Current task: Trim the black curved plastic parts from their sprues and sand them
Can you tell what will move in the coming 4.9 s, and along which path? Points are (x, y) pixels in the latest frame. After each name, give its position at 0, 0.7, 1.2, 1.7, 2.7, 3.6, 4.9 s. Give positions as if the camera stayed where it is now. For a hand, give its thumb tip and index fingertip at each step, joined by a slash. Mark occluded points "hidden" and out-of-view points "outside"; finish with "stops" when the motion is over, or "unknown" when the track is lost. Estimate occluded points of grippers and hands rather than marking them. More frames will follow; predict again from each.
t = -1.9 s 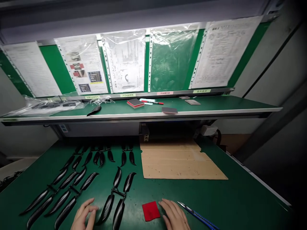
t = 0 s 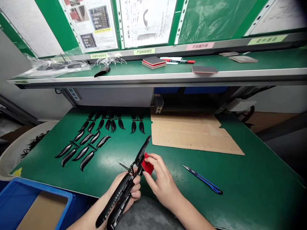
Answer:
black plastic sprue with curved parts: (131, 174) (131, 173) (132, 172) (135, 175) (133, 185) (130, 167) (129, 157)
red sanding pad: (147, 165) (142, 174) (144, 169) (150, 166) (157, 161) hidden (160, 160)
left hand: (134, 171)/(137, 171) (135, 174)/(134, 175) (135, 175)/(134, 174) (137, 169)/(135, 176) (136, 168)/(140, 150) (132, 159)/(126, 162) (124, 157)/(123, 162)
right hand: (147, 171)/(146, 162) (149, 178)/(140, 167) (151, 173)/(142, 164) (155, 172)/(146, 160) (162, 163)/(157, 152) (149, 159)/(145, 158) (137, 163)/(137, 161)

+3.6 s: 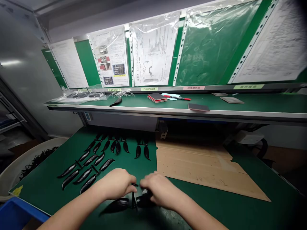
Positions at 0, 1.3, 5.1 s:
black plastic sprue with curved parts: (134, 195) (132, 186) hidden
left hand: (135, 188)/(129, 191) (126, 184)/(125, 192) unknown
right hand: (152, 191)/(148, 189) (140, 195)/(139, 192) (208, 216)/(206, 218)

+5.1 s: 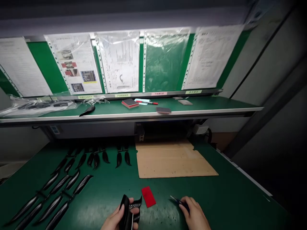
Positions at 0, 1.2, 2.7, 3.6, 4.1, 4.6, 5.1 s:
blue utility knife: (182, 204) hidden (157, 198) (158, 196) (159, 196) (160, 205) (157, 215)
black curved plastic part: hidden outside outside (126, 223) (125, 222) (130, 227) (130, 227)
black curved plastic part: hidden (129, 211) (130, 213) outside outside outside outside
right hand: (181, 203)/(181, 205) (138, 216)/(137, 220) outside/(142, 229) outside/(137, 211) outside/(141, 217) outside (144, 226)/(144, 228)

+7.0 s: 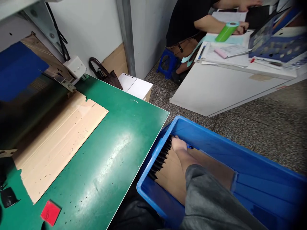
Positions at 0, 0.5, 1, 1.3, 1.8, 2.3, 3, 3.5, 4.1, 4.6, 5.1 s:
blue utility knife: (189, 146) (186, 152) (169, 150) outside outside outside outside outside outside outside outside
right hand: (170, 141)/(172, 138) (169, 140)/(173, 137) (173, 145)/(168, 135) outside unknown

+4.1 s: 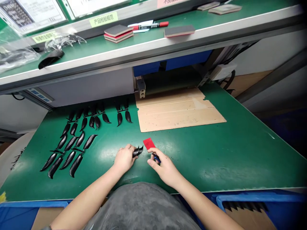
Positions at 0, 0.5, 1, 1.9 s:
blue utility knife: (156, 158) (165, 162) (168, 161) hidden
black curved plastic part: (137, 151) (126, 161) (126, 169) (129, 171)
black curved plastic part: (117, 164) (118, 172) (114, 178) (117, 180)
left hand: (139, 157)/(139, 150) (123, 165)/(125, 155) (123, 175)/(123, 162) (125, 178)/(122, 162)
right hand: (149, 160)/(148, 152) (141, 176)/(139, 162) (138, 174)/(145, 174) (145, 181)/(141, 175)

